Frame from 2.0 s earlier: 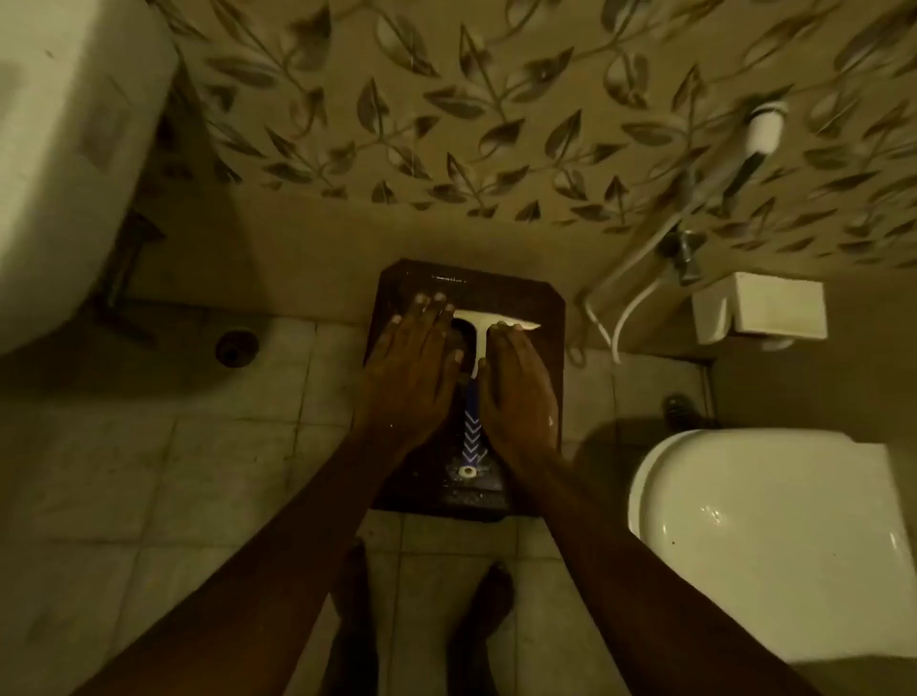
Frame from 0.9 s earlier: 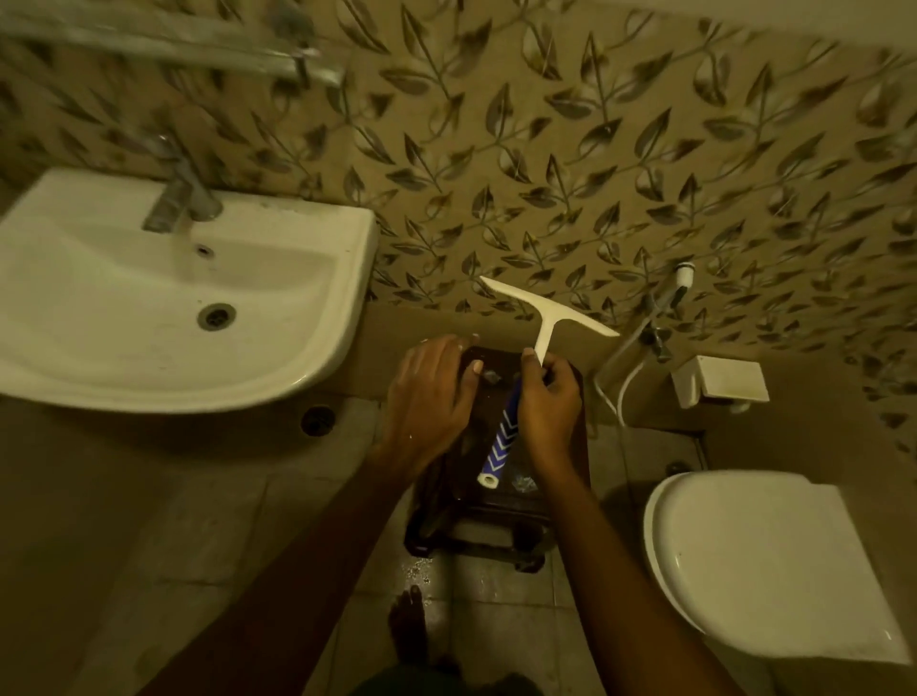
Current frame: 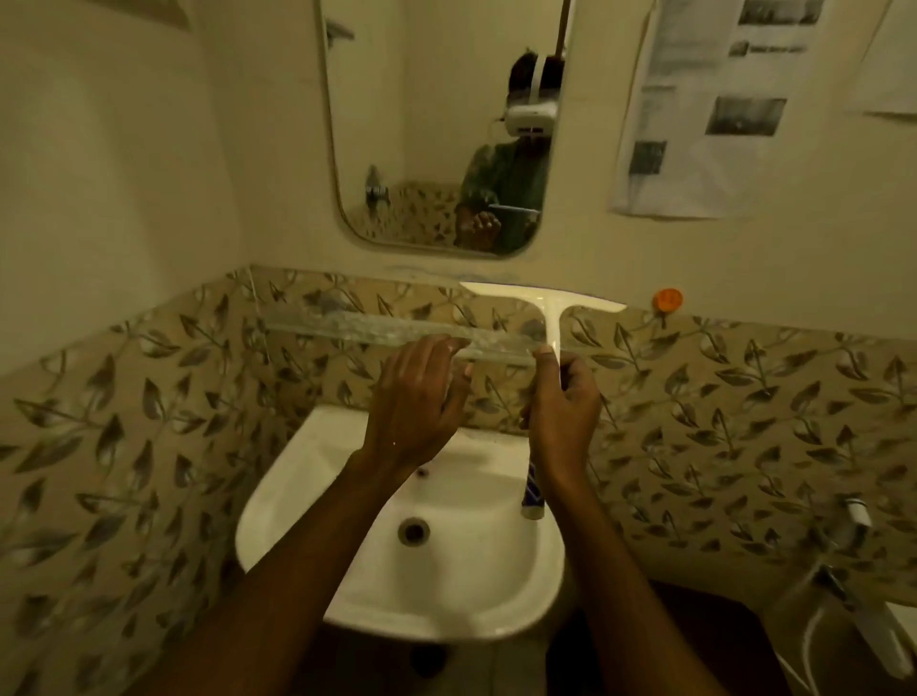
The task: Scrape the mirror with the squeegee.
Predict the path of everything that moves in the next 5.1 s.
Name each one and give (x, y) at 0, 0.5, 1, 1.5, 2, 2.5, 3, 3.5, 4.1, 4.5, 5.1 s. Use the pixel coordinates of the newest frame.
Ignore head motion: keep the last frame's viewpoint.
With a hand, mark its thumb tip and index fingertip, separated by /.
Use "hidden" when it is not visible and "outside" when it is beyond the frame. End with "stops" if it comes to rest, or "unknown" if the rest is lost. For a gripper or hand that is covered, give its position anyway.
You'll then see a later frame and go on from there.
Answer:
white squeegee with blue striped handle: (552, 370) (522, 169) outside outside (506, 59) (522, 0) outside outside outside (504, 101) outside
left hand: (464, 366)/(456, 347) (416, 156)/(407, 138) outside outside outside outside/(329, 5) outside/(325, 1) outside/(326, 8) outside/(328, 26) outside/(331, 35) (312, 6)/(332, 49)
right hand: (546, 349)/(534, 372) (525, 150)/(519, 157) outside outside (507, 16)/(509, 47) outside outside outside outside (507, 53)/(500, 93) outside

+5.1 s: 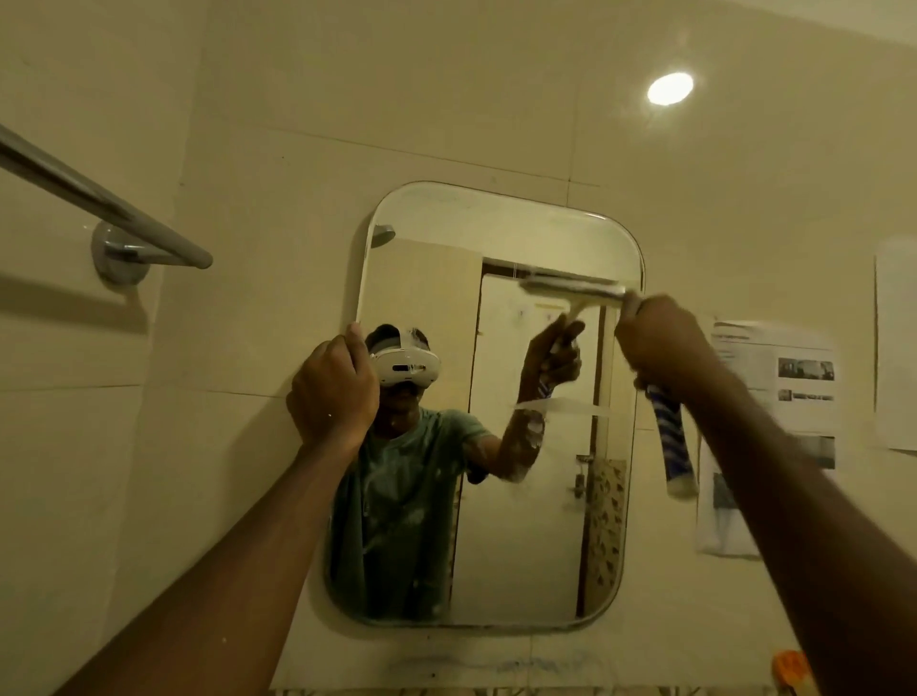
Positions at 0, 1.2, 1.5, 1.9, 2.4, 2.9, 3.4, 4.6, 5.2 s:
white squeegee with blue striped handle: (651, 352) (633, 479) (602, 598) (618, 540) (621, 553) (612, 678) outside (576, 317) (580, 276)
left hand: (350, 325)/(355, 362) (348, 360)/(347, 385) (349, 363)/(346, 379) (350, 365)/(349, 386) (352, 368)/(348, 385) (349, 368)/(345, 388) (350, 371)/(344, 387) (361, 232)/(362, 270) (366, 235)/(362, 266)
right hand: (622, 299)/(620, 332) (606, 416)/(597, 459) (577, 549)/(571, 583) (598, 482)/(586, 521) (605, 491)/(594, 526) (591, 613)/(578, 653) (584, 692)/outside (559, 250)/(547, 296) (567, 213)/(559, 257)

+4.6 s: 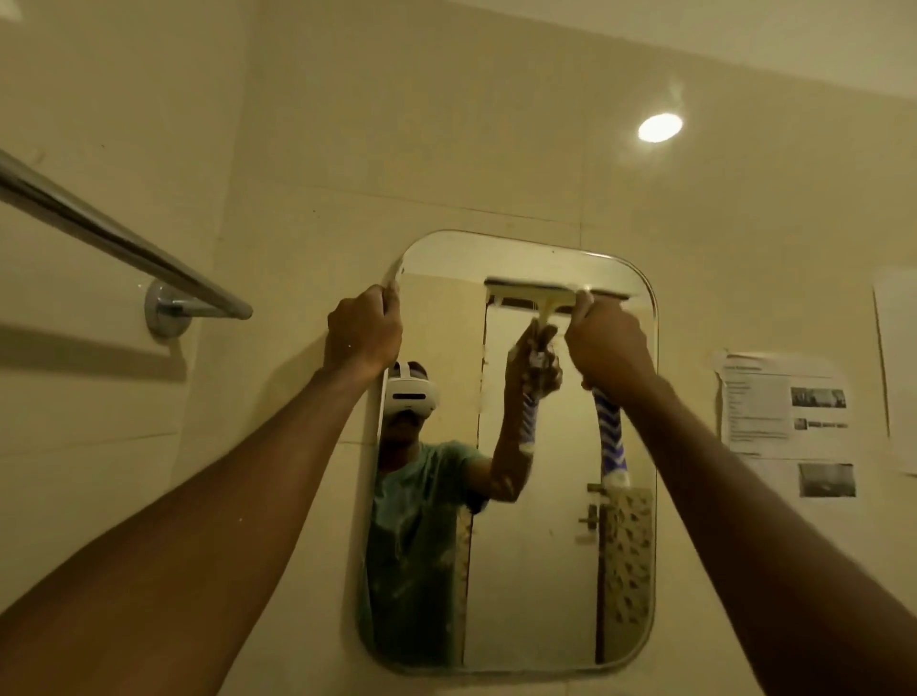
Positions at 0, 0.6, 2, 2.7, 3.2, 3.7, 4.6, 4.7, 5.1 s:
white squeegee with blue striped handle: (598, 356) (599, 317) (593, 408) (599, 408) (615, 313) (610, 420) (588, 495) (577, 558) (596, 522)
left hand: (389, 280)/(389, 314) (394, 282)/(388, 310) (394, 297)/(385, 321) (393, 318)/(382, 343) (391, 277)/(392, 321) (394, 282)/(385, 309) (388, 367)/(378, 389) (386, 387)/(376, 411) (380, 428)/(369, 455)
right hand: (578, 293)/(568, 336) (585, 258)/(577, 299) (575, 349)/(565, 393) (583, 349)/(571, 391) (596, 267)/(593, 294) (583, 363)/(580, 405) (576, 437)/(561, 479) (568, 498)/(550, 541) (579, 458)/(566, 503)

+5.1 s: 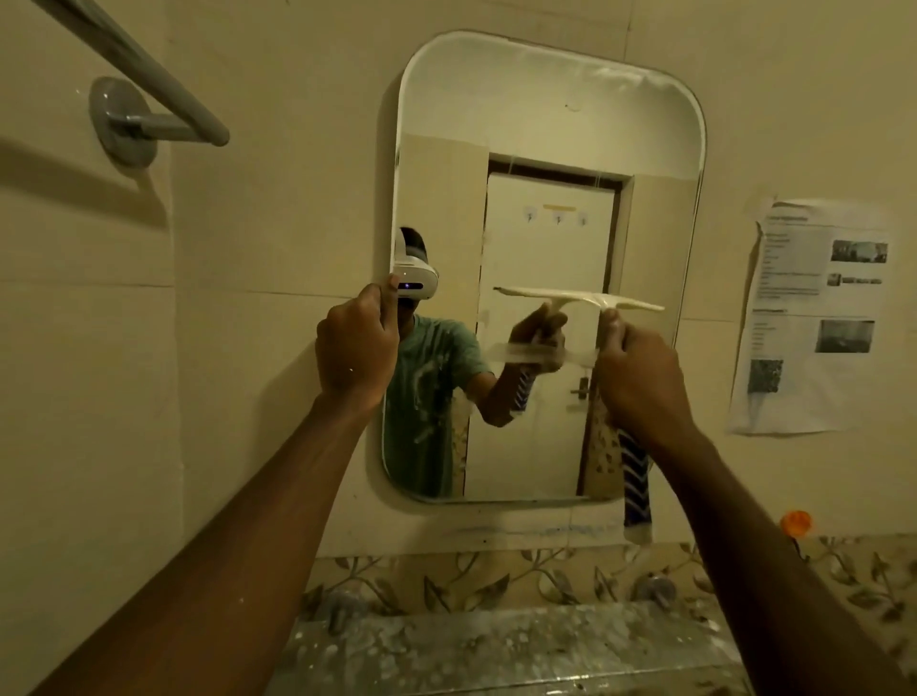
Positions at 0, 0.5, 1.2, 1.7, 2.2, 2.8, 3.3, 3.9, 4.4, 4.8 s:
white squeegee with blue striped handle: (620, 370) (606, 441) (599, 441) (594, 482) (591, 544) (592, 611) (605, 328) (567, 205) (567, 141) (537, 280)
left hand: (393, 281)/(381, 313) (388, 298)/(379, 332) (389, 345)/(379, 381) (389, 346)/(380, 378) (388, 346)/(377, 381) (390, 335)/(378, 382) (364, 119)/(378, 163) (366, 108)/(394, 167) stops
right hand: (608, 308)/(590, 354) (593, 386)/(576, 426) (593, 382)/(572, 423) (583, 429)/(564, 468) (577, 496)/(562, 534) (580, 551)/(563, 585) (604, 265)/(580, 311) (553, 125)/(541, 178) (554, 55)/(537, 117) (514, 201)/(501, 249)

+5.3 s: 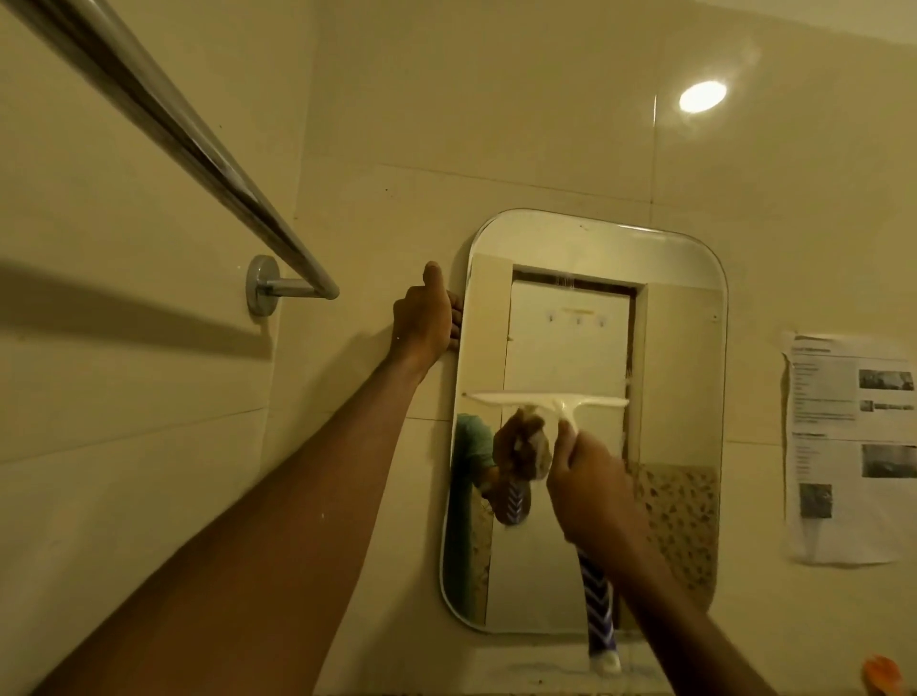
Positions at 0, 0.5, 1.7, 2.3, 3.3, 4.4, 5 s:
white squeegee with blue striped handle: (576, 481) (566, 482) (563, 579) (563, 607) (568, 685) (741, 603) (737, 525)
left hand: (428, 265)/(464, 312) (451, 285)/(454, 322) (446, 378)/(445, 412) (443, 406)/(446, 437) (444, 441)/(446, 476) (440, 439)/(439, 457) (439, 444)/(452, 477)
right hand: (553, 426)/(544, 457) (541, 434)/(533, 464) (541, 527)/(530, 559) (547, 552)/(531, 587) (556, 628)/(537, 666) (713, 597)/(698, 596) (714, 499)/(729, 535)

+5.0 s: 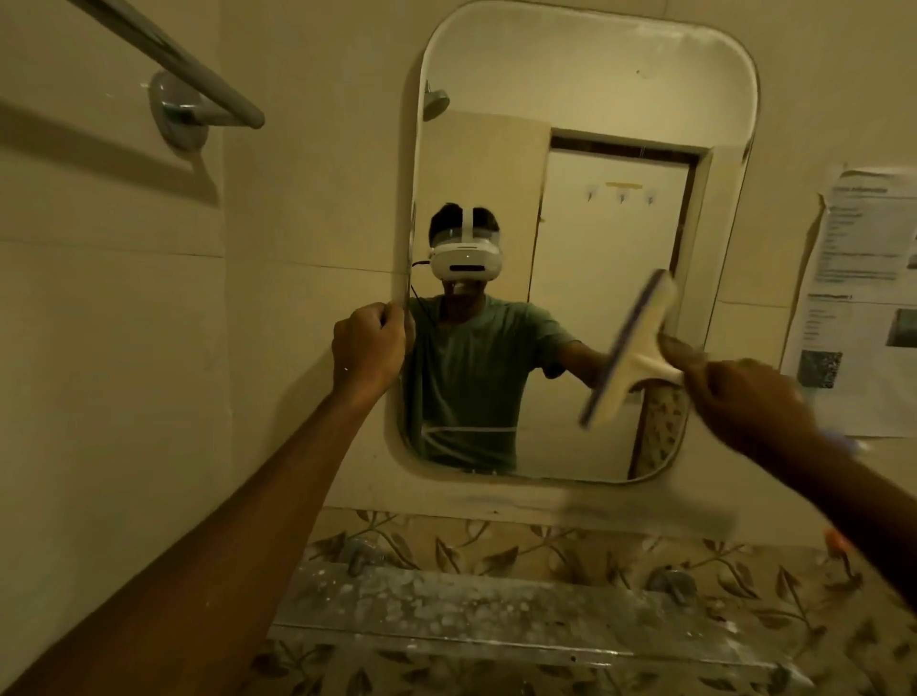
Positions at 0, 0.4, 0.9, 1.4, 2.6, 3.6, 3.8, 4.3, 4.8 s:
white squeegee with blue striped handle: (705, 385) (527, 281) (711, 257) (672, 178) (636, 93) (699, 208) (686, 284) (693, 262) (732, 142)
left hand: (395, 297)/(407, 329) (396, 299)/(404, 330) (390, 172)/(398, 216) (393, 120)/(412, 170) (403, 92)/(420, 146) (412, 92)/(423, 152) (407, 98)/(421, 154) (404, 108)/(417, 158) (399, 110)/(413, 166)
right hand: (683, 357)/(698, 396) (505, 265)/(521, 282) (689, 231)/(710, 272) (649, 169)/(674, 192) (611, 54)/(606, 100) (675, 167)/(668, 197) (656, 224)/(649, 267) (673, 210)/(661, 249) (721, 54)/(705, 112)

